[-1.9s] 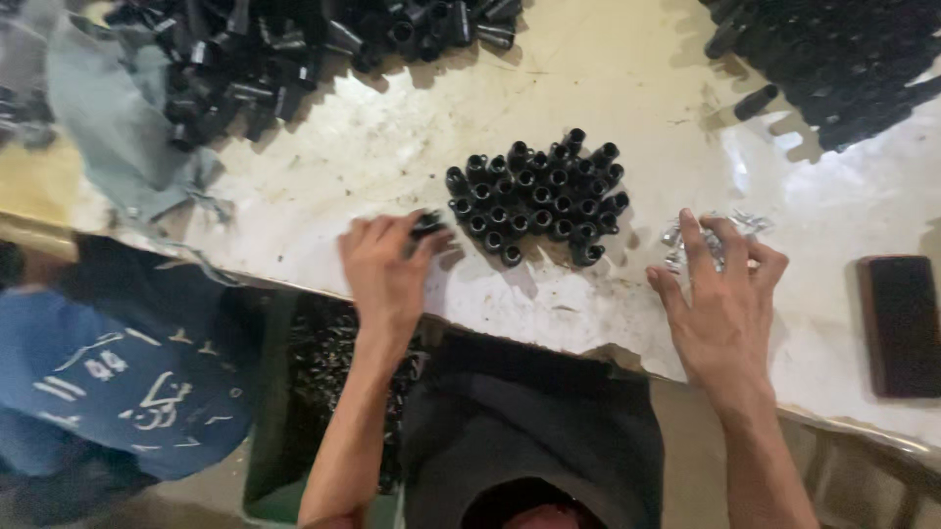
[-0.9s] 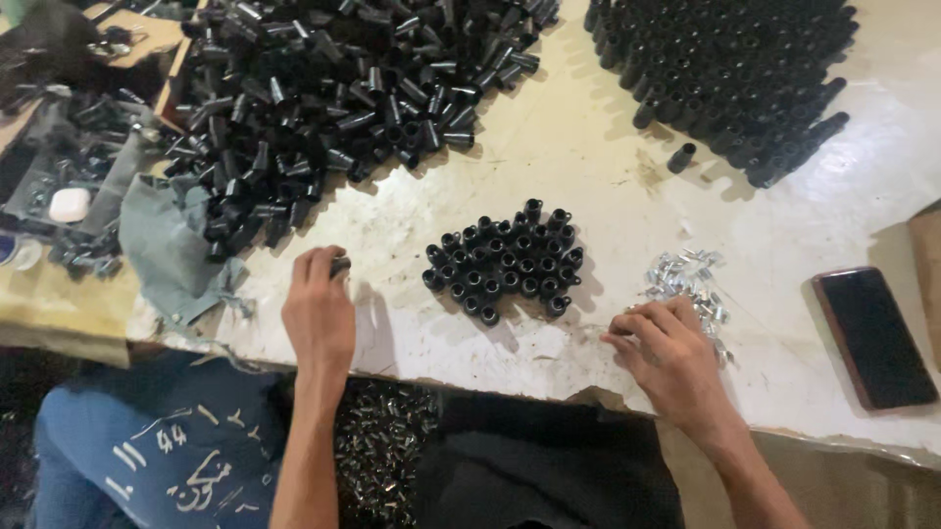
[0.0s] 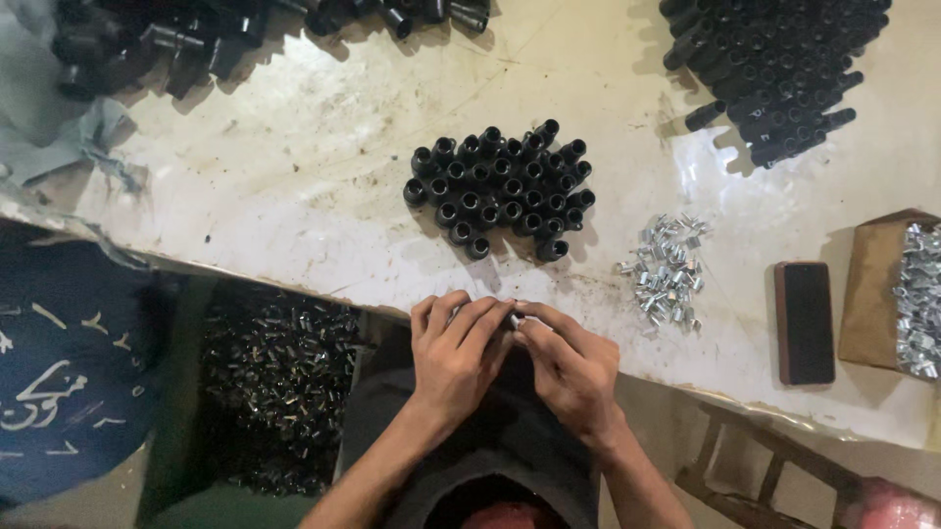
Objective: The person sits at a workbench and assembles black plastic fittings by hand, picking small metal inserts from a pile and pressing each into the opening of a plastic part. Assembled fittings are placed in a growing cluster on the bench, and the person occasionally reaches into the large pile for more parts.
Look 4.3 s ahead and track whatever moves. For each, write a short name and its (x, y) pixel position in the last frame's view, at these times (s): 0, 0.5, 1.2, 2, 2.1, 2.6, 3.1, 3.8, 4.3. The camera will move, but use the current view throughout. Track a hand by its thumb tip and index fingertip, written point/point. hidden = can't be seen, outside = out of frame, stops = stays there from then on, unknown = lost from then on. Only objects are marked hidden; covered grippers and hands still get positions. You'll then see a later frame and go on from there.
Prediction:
black plastic fitting: (503, 316) (384, 218) (420, 216) stops
black plastic fitting: hidden hidden (484, 315) (370, 242) (391, 200) (411, 185) stops
black plastic fitting: hidden hidden hidden hidden hidden (259, 97) (491, 321) (499, 321) (436, 299)
small metal insert: (516, 319) (383, 213) hidden hidden hidden hidden hidden hidden hidden
small metal insert: hidden (633, 277) (528, 322) (364, 240) hidden hidden hidden hidden hidden
small metal insert: hidden hidden hidden hidden hidden (609, 299) (508, 324) (508, 319) (439, 296)
left hand: (508, 332)/(503, 303) (382, 239)/(372, 204) (482, 318)/(466, 299) (382, 269)/(385, 226) (353, 229)/(361, 185) (297, 125)/(247, 68) (494, 340)/(491, 312) (494, 340)/(504, 306) (440, 304)/(443, 272)
right hand: (525, 330)/(528, 320) (599, 291)/(608, 266) (537, 332)/(545, 322) (594, 313)/(616, 279) (609, 312)/(617, 284) (588, 315)/(596, 302) (517, 336)/(513, 325) (524, 339)/(518, 320) (556, 335)/(575, 298)

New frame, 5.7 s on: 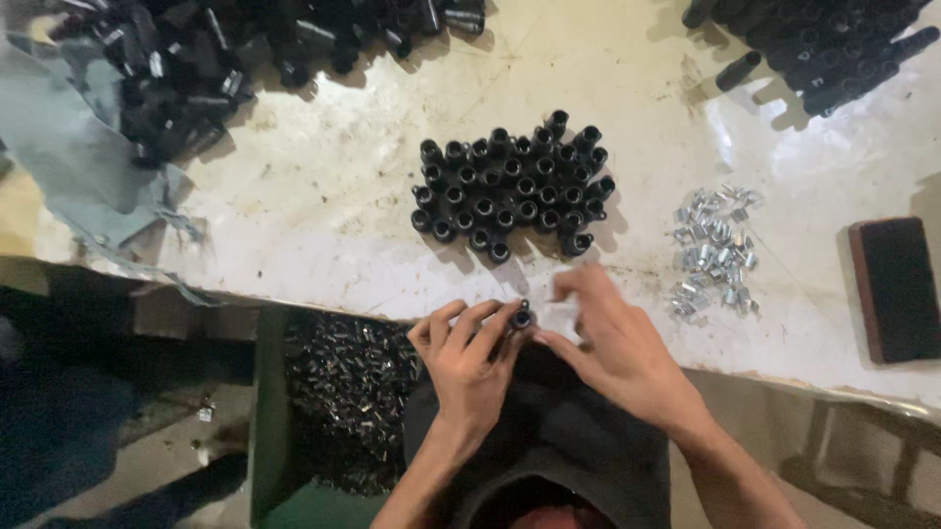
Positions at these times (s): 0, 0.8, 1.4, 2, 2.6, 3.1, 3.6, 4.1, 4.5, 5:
black plastic fitting: (519, 317) (407, 172) (407, 172) hidden hidden hidden hidden hidden hidden hidden
black plastic fitting: hidden (322, 196) (538, 314) hidden hidden hidden hidden hidden hidden hidden
black plastic fitting: hidden hidden hidden (194, 91) (514, 317) (475, 307) (390, 228) stops
black plastic fitting: hidden hidden hidden hidden hidden hidden (212, 131) (518, 316) (521, 320) (282, 217)
small metal insert: hidden (645, 279) (544, 315) hidden hidden hidden hidden hidden hidden hidden
small metal insert: hidden hidden hidden (618, 304) (523, 317) (480, 301) hidden hidden hidden hidden
small metal insert: hidden hidden hidden hidden hidden hidden hidden (559, 320) (527, 318) hidden
left hand: (507, 319)/(492, 289) (344, 204)/(322, 167) (537, 334)/(529, 301) (219, 124)/(219, 88) (519, 343)/(510, 305) (476, 313)/(472, 280) (207, 140)/(193, 103) (541, 324)/(515, 293) (526, 337)/(520, 308) (309, 225)/(297, 192)
right hand: (557, 330)/(567, 301) (637, 304)/(643, 287) (551, 325)/(553, 307) (620, 312)/(630, 295) (531, 331)/(535, 318) (566, 343)/(590, 290) (642, 288)/(648, 271) (565, 335)/(561, 312) (545, 344)/(529, 319) (645, 290)/(650, 273)

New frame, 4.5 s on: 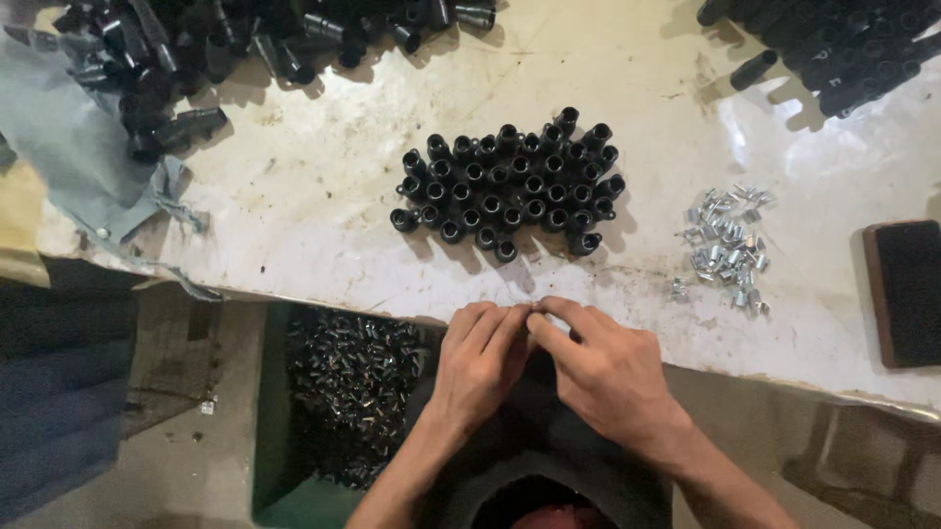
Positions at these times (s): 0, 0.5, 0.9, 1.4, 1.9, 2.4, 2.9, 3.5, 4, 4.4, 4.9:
black plastic fitting: (526, 319) (286, 211) hidden hidden hidden hidden hidden hidden hidden hidden hidden
black plastic fitting: hidden hidden (316, 235) (534, 315) (523, 320) (352, 257) (337, 149) (337, 149) (337, 149) (314, 147) (558, 321)
black plastic fitting: hidden hidden hidden hidden hidden hidden (215, 161) (508, 316) (386, 241) hidden hidden
small metal insert: hidden hidden hidden (595, 314) (549, 311) (367, 245) (360, 123) stops
small metal insert: hidden hidden hidden hidden hidden hidden (596, 322) (513, 316) hidden hidden hidden
small metal insert: hidden hidden hidden hidden hidden hidden hidden hidden hidden (687, 274) (625, 303)
left hand: (531, 336)/(526, 307) (313, 220)/(301, 186) (336, 238)/(306, 198) (543, 336)/(533, 297) (542, 335)/(529, 300) (395, 270)/(372, 243) (253, 174)/(233, 129) (515, 337)/(506, 300) (394, 259)/(374, 225) (312, 166)/(300, 120) (555, 337)/(549, 306)
right hand: (551, 344)/(535, 318) (653, 290)/(658, 273) (636, 304)/(652, 292) (589, 321)/(602, 310) (550, 324)/(562, 312) (592, 320)/(602, 286) (582, 326)/(598, 311) (531, 336)/(526, 317) (677, 286)/(700, 256) (662, 286)/(667, 273) (629, 323)/(626, 300)

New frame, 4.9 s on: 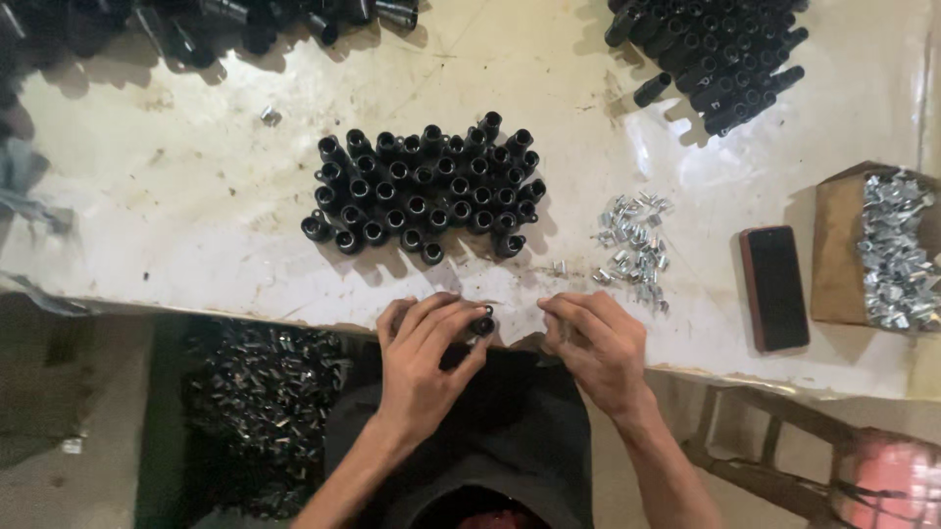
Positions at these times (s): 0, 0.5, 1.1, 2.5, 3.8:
black plastic fitting: (481, 323) (479, 316) (453, 323) hidden hidden
black plastic fitting: hidden hidden hidden (108, 97) (129, 153)
small metal insert: (544, 304) (493, 311) (459, 319) hidden hidden
left hand: (480, 339)/(473, 309) (485, 341)/(479, 304) (442, 329)/(428, 292) (454, 351)/(442, 303) (176, 165)/(114, 90)
right hand: (548, 323)/(545, 301) (507, 327)/(506, 312) (508, 332)/(528, 286) (461, 341)/(464, 329) (361, 145)/(348, 116)

